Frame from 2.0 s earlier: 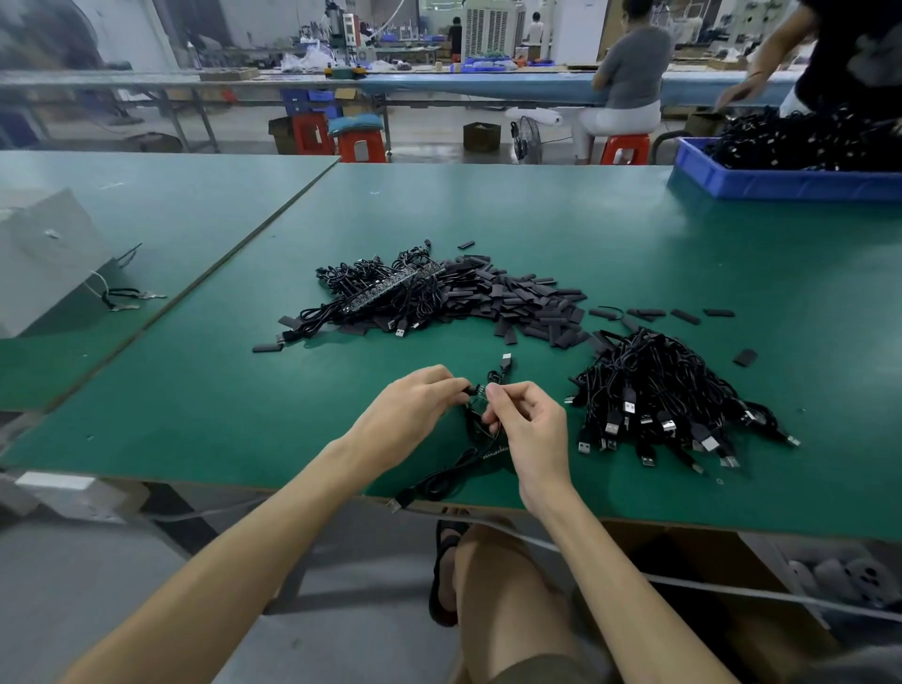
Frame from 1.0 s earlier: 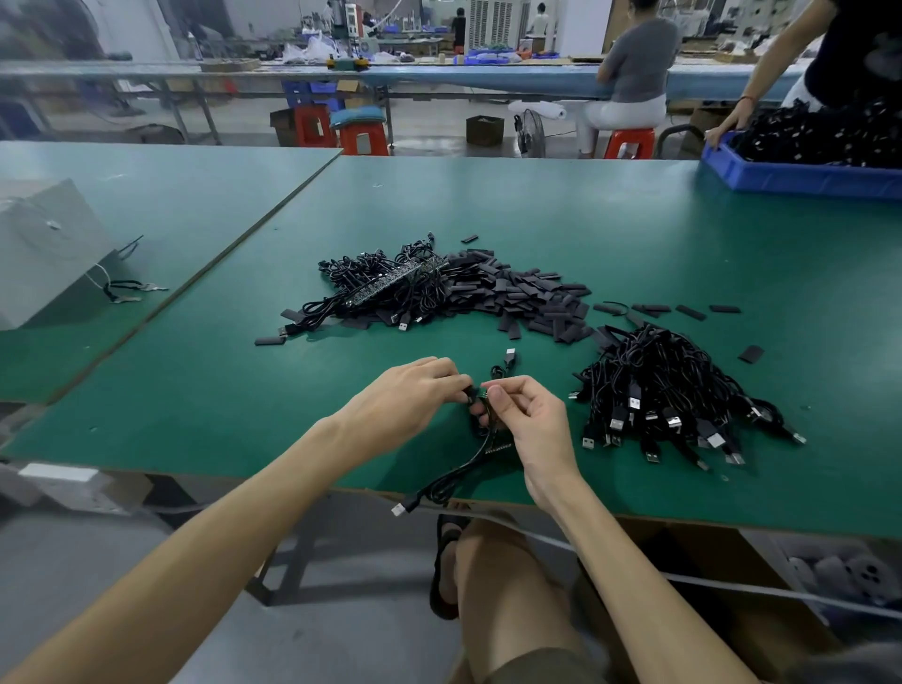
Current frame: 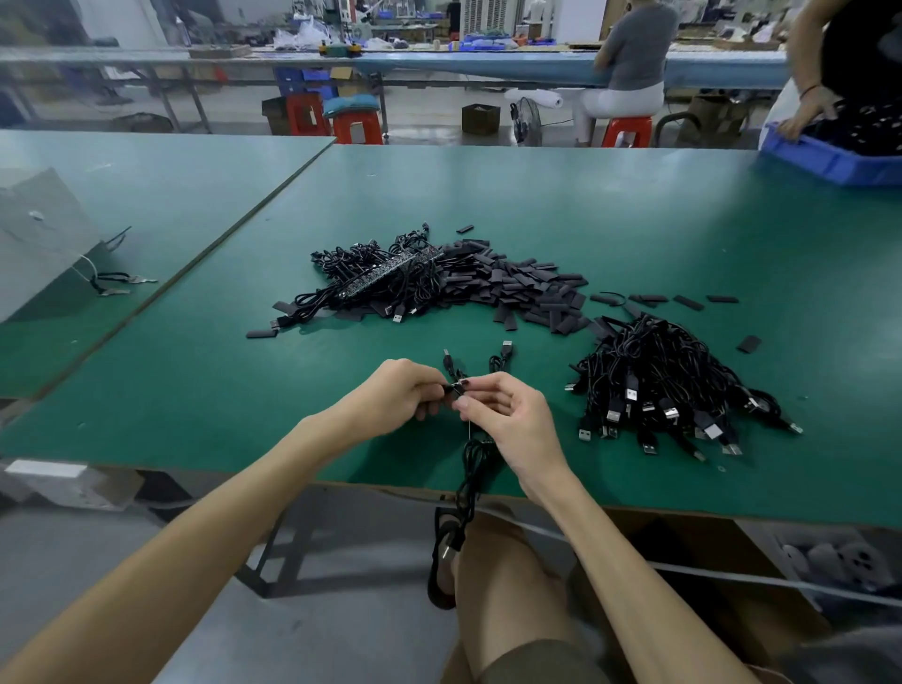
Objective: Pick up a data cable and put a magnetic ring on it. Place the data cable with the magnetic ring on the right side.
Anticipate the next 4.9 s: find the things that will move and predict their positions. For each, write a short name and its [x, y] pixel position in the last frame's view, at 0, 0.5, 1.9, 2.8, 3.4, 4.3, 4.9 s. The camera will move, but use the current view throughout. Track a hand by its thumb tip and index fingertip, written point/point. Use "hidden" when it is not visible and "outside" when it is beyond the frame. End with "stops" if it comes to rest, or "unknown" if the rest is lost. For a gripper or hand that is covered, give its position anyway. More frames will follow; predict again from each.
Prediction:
black bundled USB cable: [471, 472] [474, 470] [477, 478] [480, 480] [466, 478] [484, 407] hidden
dark flat magnetic ring sleeve: [451, 389] [452, 396] [447, 407] [450, 407] [455, 389] hidden hidden
left hand: [431, 389]/[442, 408] [434, 400]/[442, 413] [439, 405]/[449, 413] [443, 409]/[455, 415] [455, 372]/[450, 374] [508, 347]/[504, 370] [582, 318]/[592, 315]
right hand: [457, 402]/[463, 388] [467, 397]/[467, 391] [457, 402]/[456, 401] [458, 404]/[458, 400] [455, 401]/[460, 395] [496, 368]/[483, 375] [496, 394]/[484, 398]

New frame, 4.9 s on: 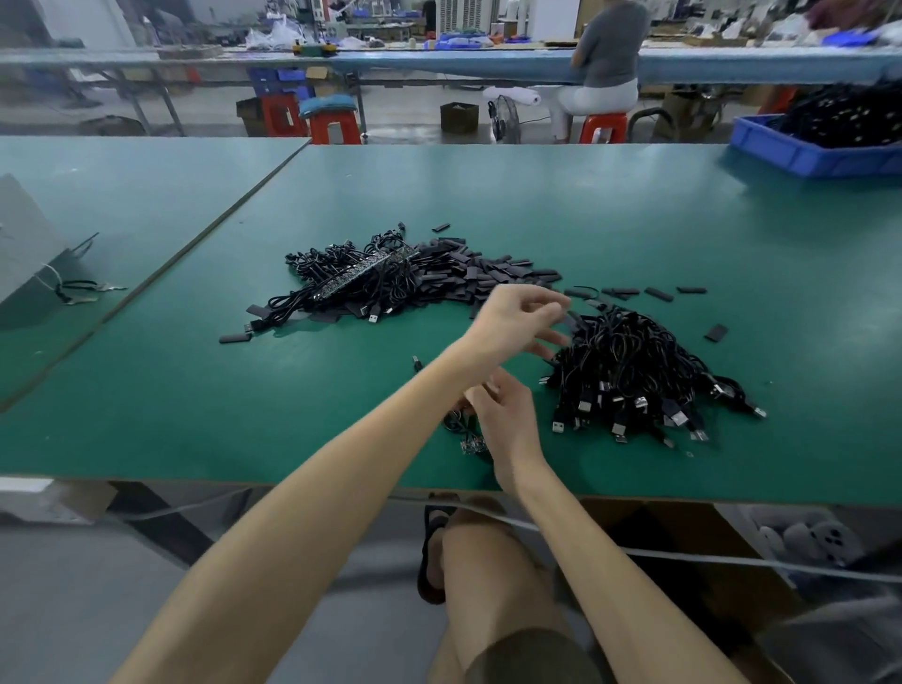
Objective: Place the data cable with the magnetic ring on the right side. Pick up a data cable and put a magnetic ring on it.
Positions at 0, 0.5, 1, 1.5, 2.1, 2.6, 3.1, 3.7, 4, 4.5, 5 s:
black bundled USB cable: [462, 370] [462, 370] [462, 370] [461, 366] [464, 370] [458, 385] [491, 377] [489, 377] [489, 377] [487, 367] [494, 365]
black bundled USB cable: [454, 417] [454, 417] [454, 417] [412, 408] [420, 390] [417, 399] [406, 394] [344, 378] [327, 374] stops
left hand: [552, 311]/[562, 308] [440, 376]/[425, 362] [478, 471]/[478, 428] [440, 379]/[434, 379] [435, 389]/[431, 388] [398, 410]/[406, 405] [426, 411]/[440, 403] [366, 377]/[363, 362] [444, 448]/[455, 429] [449, 317]/[449, 335] [491, 320]/[485, 319]
right hand: [471, 390]/[459, 394] [487, 366]/[478, 360] [503, 369]/[485, 362] [450, 381]/[452, 379] [444, 391]/[453, 398] [483, 369]/[482, 372] [454, 378]/[457, 379] [466, 387]/[455, 371] [480, 391]/[461, 373] [457, 373]/[448, 388] [456, 376]/[449, 397]

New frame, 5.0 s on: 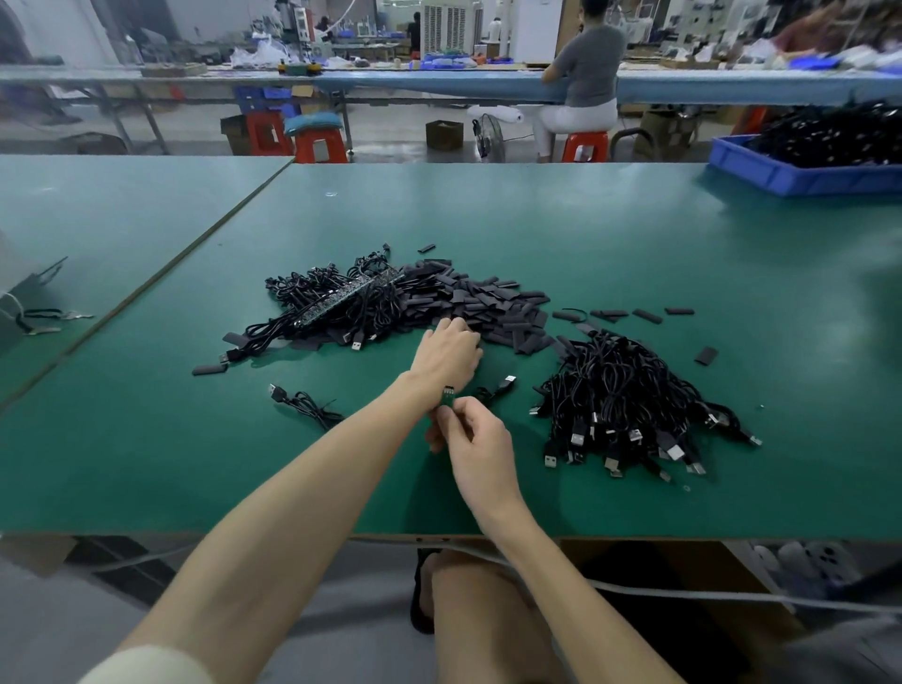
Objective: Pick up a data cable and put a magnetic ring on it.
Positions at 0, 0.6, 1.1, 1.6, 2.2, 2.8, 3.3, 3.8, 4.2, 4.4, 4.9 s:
black bundled USB cable: [482, 398] [482, 402] [481, 404] [478, 408] [472, 406] [472, 406] [470, 406] [471, 406] [471, 415] stops
dark flat magnetic ring sleeve: hidden [416, 376] [435, 382] [416, 393] [401, 388] [404, 395] [400, 396] [402, 399] [411, 405] [411, 406] [416, 414]
left hand: [478, 346]/[472, 345] [416, 386]/[404, 376] [440, 396]/[449, 383] [421, 404]/[430, 399] [406, 394]/[417, 391] [413, 404]/[420, 398] [408, 406]/[416, 398] [411, 412]/[419, 404] [423, 418]/[427, 414] [422, 415]/[427, 413] [410, 405]/[415, 405]
right hand: [443, 410]/[436, 432] [439, 412]/[430, 427] [449, 404]/[454, 404] [442, 414]/[442, 425] [442, 412]/[433, 432] [441, 412]/[434, 433] [433, 417]/[428, 434] [436, 416]/[431, 433] [436, 412]/[453, 416] [438, 411]/[447, 420] [429, 418]/[441, 427]

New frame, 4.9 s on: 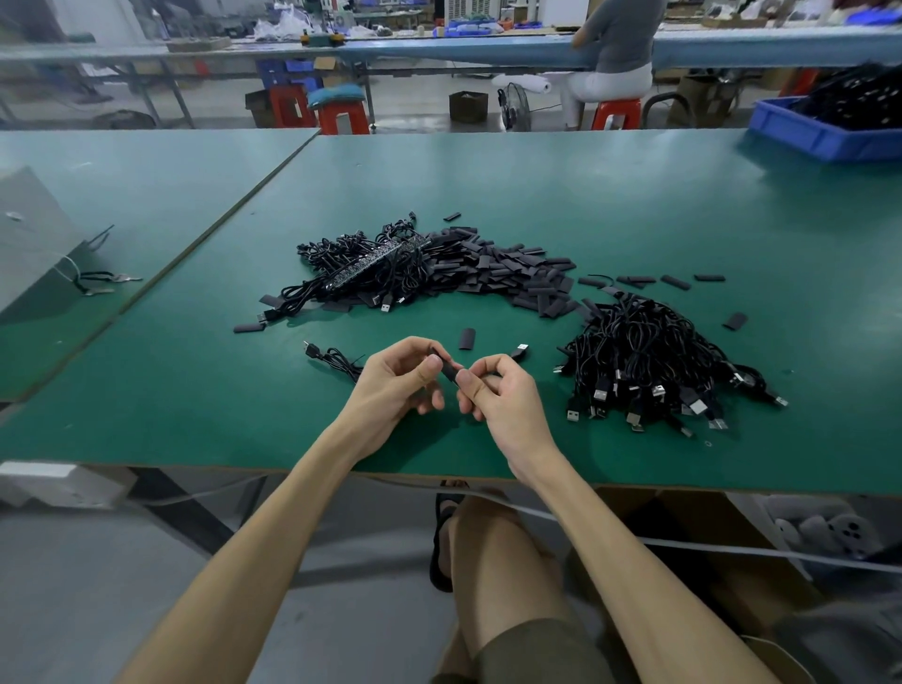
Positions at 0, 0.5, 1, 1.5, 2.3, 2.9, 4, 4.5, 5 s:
left hand: [440, 358]/[445, 359] [439, 358]/[447, 361] [443, 364]/[447, 362] [446, 368]/[448, 366] [443, 355]/[438, 383] [447, 362]/[456, 389] [438, 361]/[451, 388] [439, 364]/[435, 394] [443, 366]/[437, 396]

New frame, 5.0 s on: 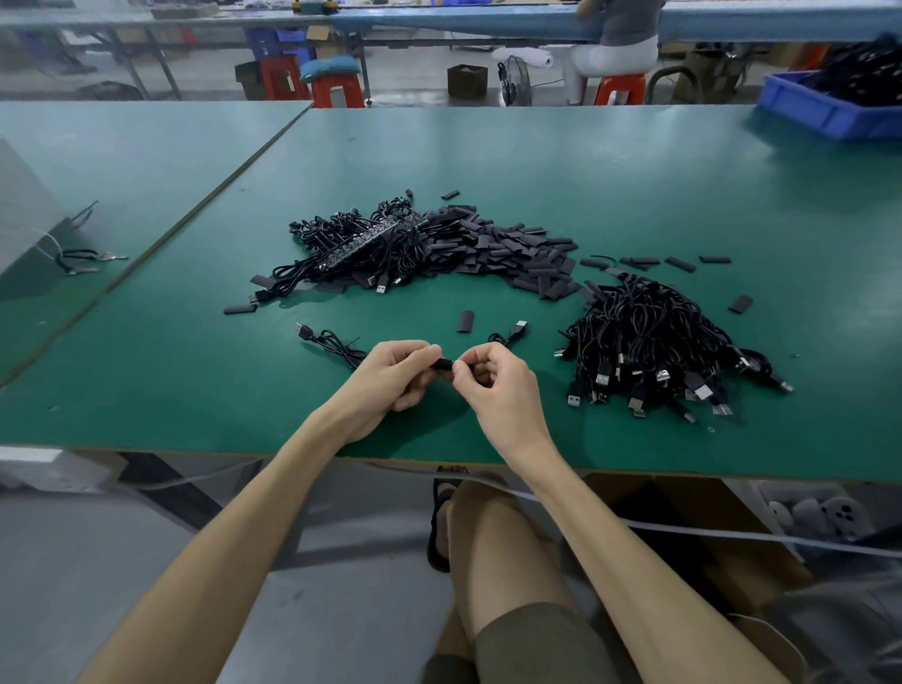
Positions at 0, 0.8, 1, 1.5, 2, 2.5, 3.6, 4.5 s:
left hand: [439, 349]/[433, 379] [437, 344]/[448, 373] [438, 349]/[432, 379] [443, 353]/[433, 379] [439, 347]/[447, 365] [440, 352]/[450, 360] [451, 373]/[460, 372] [422, 334]/[450, 345]
right hand: [458, 365]/[459, 370] [459, 363]/[461, 371] [458, 367]/[461, 372] [456, 364]/[458, 372] [464, 363]/[468, 359] [459, 365]/[465, 357] [454, 371]/[472, 364] [456, 360]/[467, 353]

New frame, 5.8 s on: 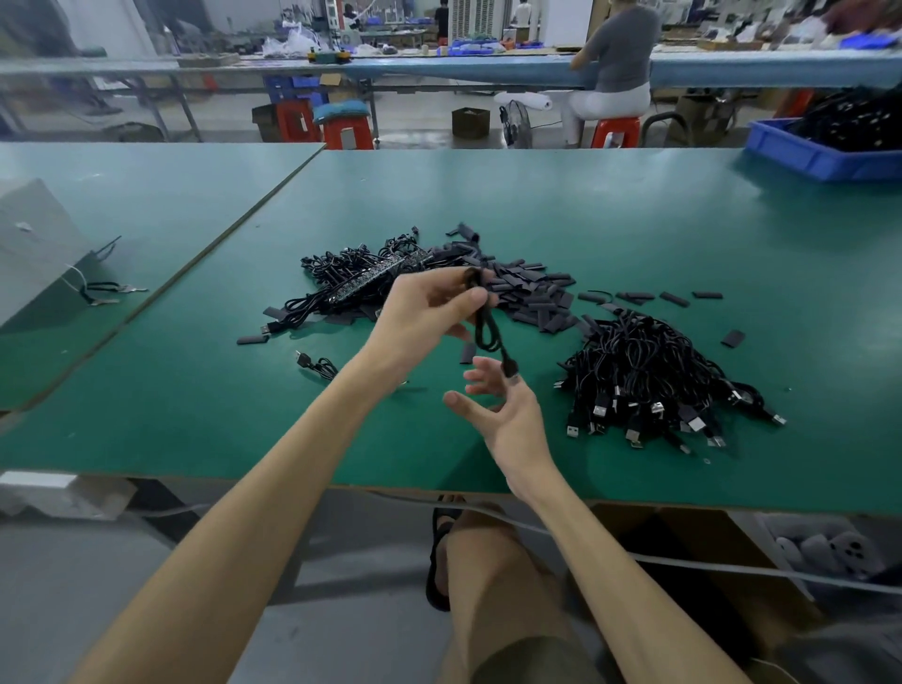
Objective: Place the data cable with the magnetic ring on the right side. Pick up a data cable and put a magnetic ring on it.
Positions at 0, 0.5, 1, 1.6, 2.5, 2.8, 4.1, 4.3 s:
black bundled USB cable: [483, 313] [632, 343] hidden hidden hidden hidden hidden hidden
black bundled USB cable: [328, 369] [328, 369] [328, 369] [318, 375] [453, 411] [465, 416] [465, 440] [458, 443]
dark flat magnetic ring sleeve: [467, 353] [467, 353] [467, 353] [467, 353] [467, 353] [467, 353] [475, 384] [468, 386]
left hand: [477, 298]/[486, 277] [647, 336]/[622, 322] [571, 313]/[567, 309] [403, 397]/[407, 394] [486, 317]/[504, 347] [464, 311]/[476, 323] [469, 384]/[475, 382] [467, 387]/[470, 377]

